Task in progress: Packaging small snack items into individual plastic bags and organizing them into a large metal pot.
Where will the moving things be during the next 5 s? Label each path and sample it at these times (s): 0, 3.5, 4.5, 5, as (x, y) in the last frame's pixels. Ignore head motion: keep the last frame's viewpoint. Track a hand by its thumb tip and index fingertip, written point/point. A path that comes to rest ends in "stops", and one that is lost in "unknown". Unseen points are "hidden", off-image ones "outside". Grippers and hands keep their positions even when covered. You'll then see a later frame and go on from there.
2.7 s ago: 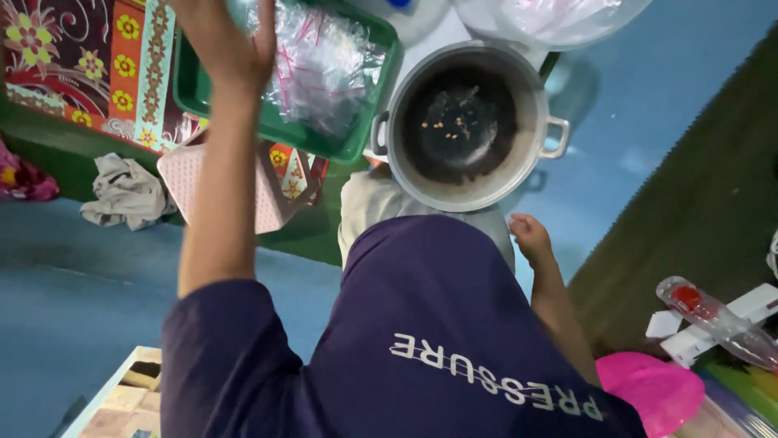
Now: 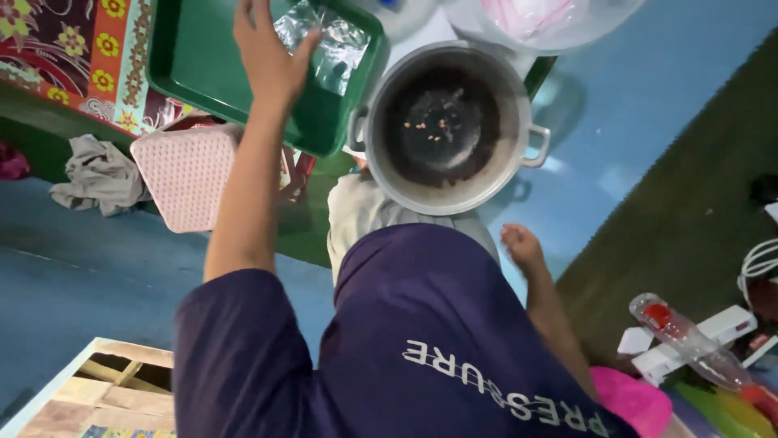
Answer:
left hand: (319, 30)/outside (290, 96)/(265, 26) unknown
right hand: (503, 229)/(502, 227) (512, 231)/(511, 225) (473, 234)/(478, 231) (470, 248)/(471, 245)

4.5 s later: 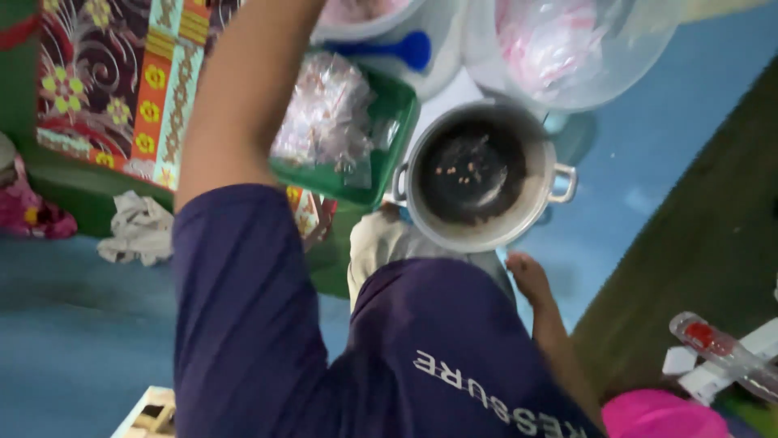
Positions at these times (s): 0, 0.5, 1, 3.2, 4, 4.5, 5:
large metal pot: (479, 176) (479, 176) (479, 176) (333, 336) (491, 277) (514, 207) (511, 192)
white plastic bucket: (361, 12) (361, 12) (338, 56) (492, 175) (441, 166) hidden hidden
right hand: (505, 255)/(509, 252) (502, 269)/(502, 266) (504, 270)/(513, 281) (692, 180)/(632, 191) (553, 185)/(533, 180) (626, 161)/(629, 166) (617, 164)/(599, 163)

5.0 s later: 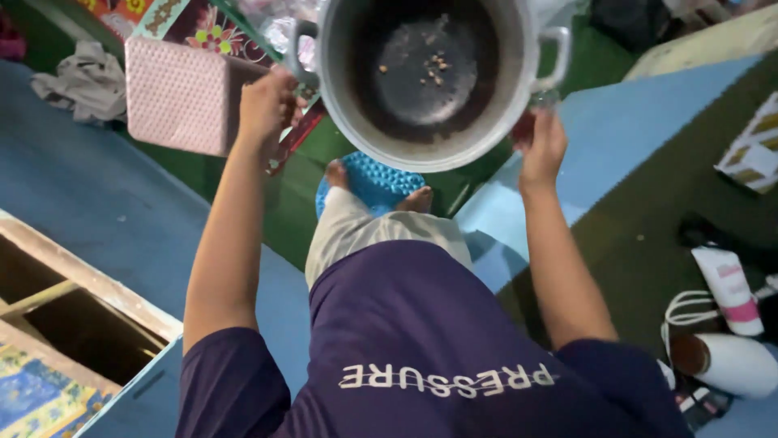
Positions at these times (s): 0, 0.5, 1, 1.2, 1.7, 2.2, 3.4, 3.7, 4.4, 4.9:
small clear plastic bag: hidden hidden hidden hidden (395, 188) (337, 172) (426, 135) (442, 152) (460, 37) (478, 32)
left hand: (291, 72)/(303, 87) outside outside outside (394, 188)/(388, 174) (325, 174)/(325, 167) (416, 148)/(411, 141) (433, 162)/(432, 150) (306, 58)/(291, 32) (311, 84)/(303, 62)
right hand: (543, 112)/(530, 113) (457, 243)/(459, 242) (439, 214)/(434, 211) (459, 167)/(461, 159) (402, 203)/(402, 175) (377, 168)/(393, 164) (440, 159)/(448, 160) (463, 151)/(456, 137) (496, 38)/(496, 29) (506, 8)/(505, 6)

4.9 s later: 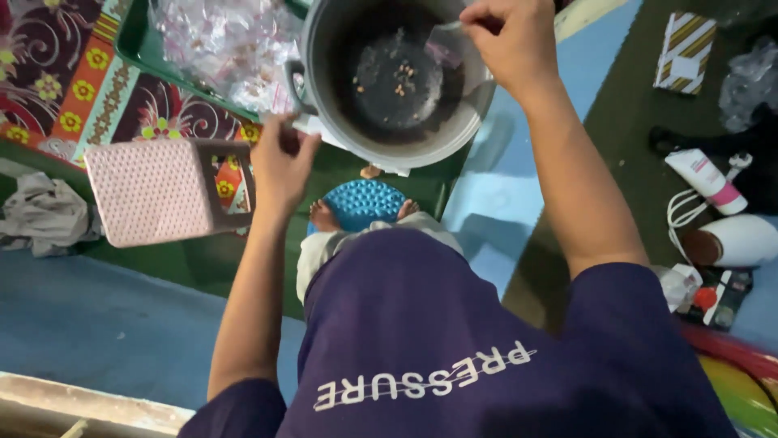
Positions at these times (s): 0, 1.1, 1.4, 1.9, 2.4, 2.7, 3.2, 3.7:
small clear plastic bag: hidden hidden hidden (245, 98) (397, 132) (414, 118) (392, 57) (392, 107)
left hand: (315, 134)/(301, 118) (264, 115)/(260, 123) (253, 92)/(233, 74) (234, 117)/(223, 120) (395, 143)/(372, 140) (399, 136)/(383, 127) (378, 81)/(372, 39) (392, 104)/(391, 98)
right hand: (466, 19)/(464, 18) (531, 125)/(534, 123) (462, 206)/(463, 202) (408, 199)/(401, 179) (409, 131)/(401, 127) (432, 99)/(426, 95) (409, 53)/(407, 31) (391, 101)/(407, 97)

